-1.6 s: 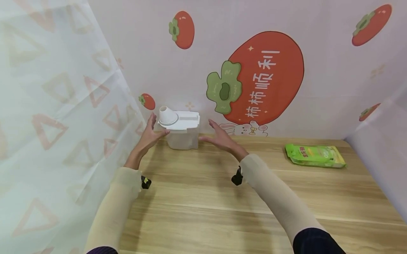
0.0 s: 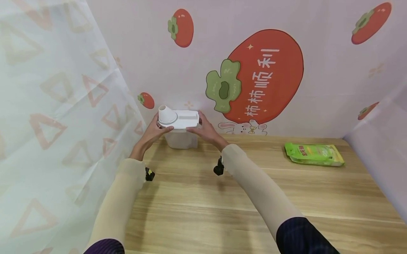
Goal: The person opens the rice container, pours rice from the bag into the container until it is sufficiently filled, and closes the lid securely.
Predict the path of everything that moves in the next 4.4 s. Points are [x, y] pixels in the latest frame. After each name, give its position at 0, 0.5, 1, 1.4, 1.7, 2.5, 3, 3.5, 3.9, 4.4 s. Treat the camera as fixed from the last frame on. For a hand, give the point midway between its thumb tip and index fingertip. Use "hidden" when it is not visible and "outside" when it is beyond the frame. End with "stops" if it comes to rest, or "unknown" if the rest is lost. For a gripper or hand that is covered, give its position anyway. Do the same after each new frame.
white plastic rice container with spout lid: [180, 128] [180, 129] [184, 130] [190, 131] [195, 133] [215, 135] [225, 139] stops
left hand: [167, 117] [167, 119] [171, 120] [177, 121] [183, 123] [202, 126] [213, 130] stops
right hand: [189, 119] [189, 119] [192, 120] [199, 122] [205, 123] [228, 125] [239, 129] [242, 131] [242, 133] [246, 133]

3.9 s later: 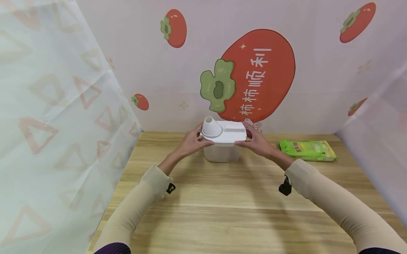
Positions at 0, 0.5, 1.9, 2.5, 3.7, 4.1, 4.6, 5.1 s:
right hand: [237, 132] [241, 132] [245, 133] [245, 133] [250, 131] [250, 132] [242, 132] [241, 134]

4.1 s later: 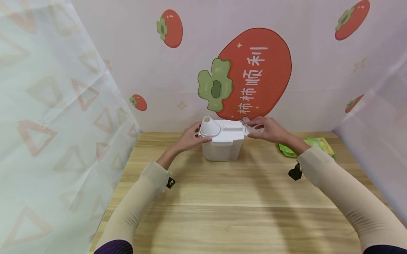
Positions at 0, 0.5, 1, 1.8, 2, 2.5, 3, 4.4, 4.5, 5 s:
right hand: [248, 131] [240, 131] [239, 133] [238, 126] [239, 125] [240, 130] [235, 134] [233, 130] stops

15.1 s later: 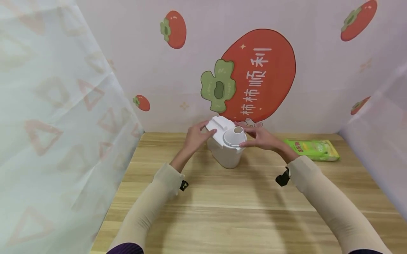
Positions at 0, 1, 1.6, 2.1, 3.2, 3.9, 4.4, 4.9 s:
left hand: [213, 126] [221, 125] [219, 128] [219, 131] [220, 131] stops
right hand: [238, 138] [236, 140] [238, 138] [241, 137] [243, 136] [246, 134] stops

